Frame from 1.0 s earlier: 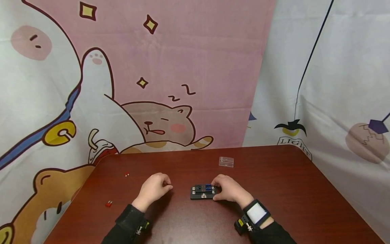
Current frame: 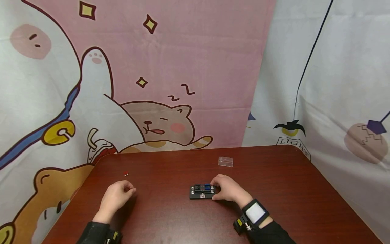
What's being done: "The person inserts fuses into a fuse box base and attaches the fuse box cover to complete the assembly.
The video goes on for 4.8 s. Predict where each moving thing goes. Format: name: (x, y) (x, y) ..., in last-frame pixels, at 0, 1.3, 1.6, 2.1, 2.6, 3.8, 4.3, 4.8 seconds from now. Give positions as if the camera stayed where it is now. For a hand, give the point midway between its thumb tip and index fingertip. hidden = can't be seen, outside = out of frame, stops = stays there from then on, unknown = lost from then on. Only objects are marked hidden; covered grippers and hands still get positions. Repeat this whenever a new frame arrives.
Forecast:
left hand: (131, 193) (103, 207) stops

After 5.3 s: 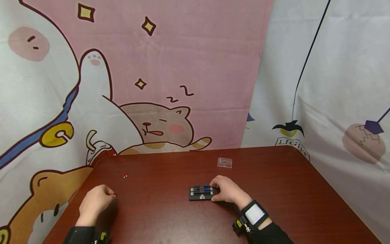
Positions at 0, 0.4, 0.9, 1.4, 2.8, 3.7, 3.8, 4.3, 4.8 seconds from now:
red blade fuse: (115, 195) (124, 190) (138, 187) (155, 184) (193, 184) (198, 185) stops
left hand: (110, 200) (120, 195) (135, 191) (153, 188) (191, 186) (197, 185) stops

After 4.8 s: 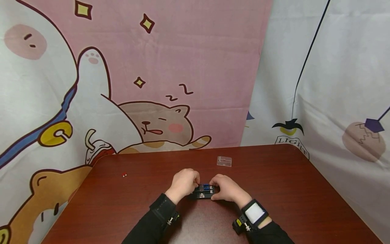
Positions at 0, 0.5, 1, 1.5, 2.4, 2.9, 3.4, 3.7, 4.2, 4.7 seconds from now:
left hand: (197, 186) (197, 186) (197, 186) (197, 186) (197, 187) (192, 183) (171, 178) (159, 176) (141, 170) (129, 168)

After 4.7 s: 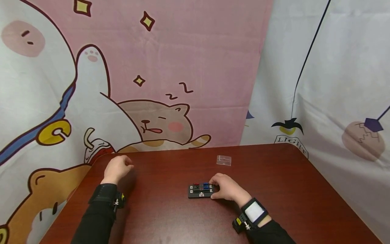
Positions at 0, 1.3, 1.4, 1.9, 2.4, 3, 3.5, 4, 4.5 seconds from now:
red blade fuse: hidden hidden hidden (125, 174) (126, 175) (125, 175) (128, 172) (142, 165) (159, 167)
left hand: (129, 167) (120, 175) (120, 176) (118, 176) (118, 175) (118, 175) (122, 175) (138, 167) (156, 167)

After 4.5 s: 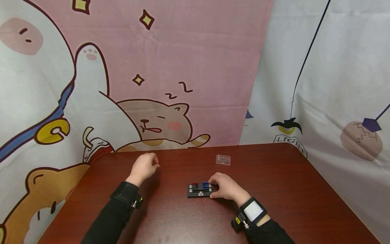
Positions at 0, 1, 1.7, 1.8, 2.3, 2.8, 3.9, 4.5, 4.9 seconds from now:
red blade fuse: (158, 166) (183, 176) (193, 183) (194, 184) (197, 186) hidden hidden hidden hidden
left hand: (155, 167) (181, 178) (191, 185) (192, 186) (195, 187) (195, 188) stops

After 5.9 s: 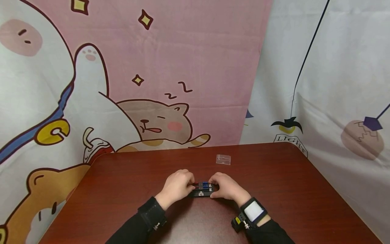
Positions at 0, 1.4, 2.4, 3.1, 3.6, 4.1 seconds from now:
right hand: (209, 193) (209, 192) (211, 186) (219, 167) (223, 160) (225, 159)

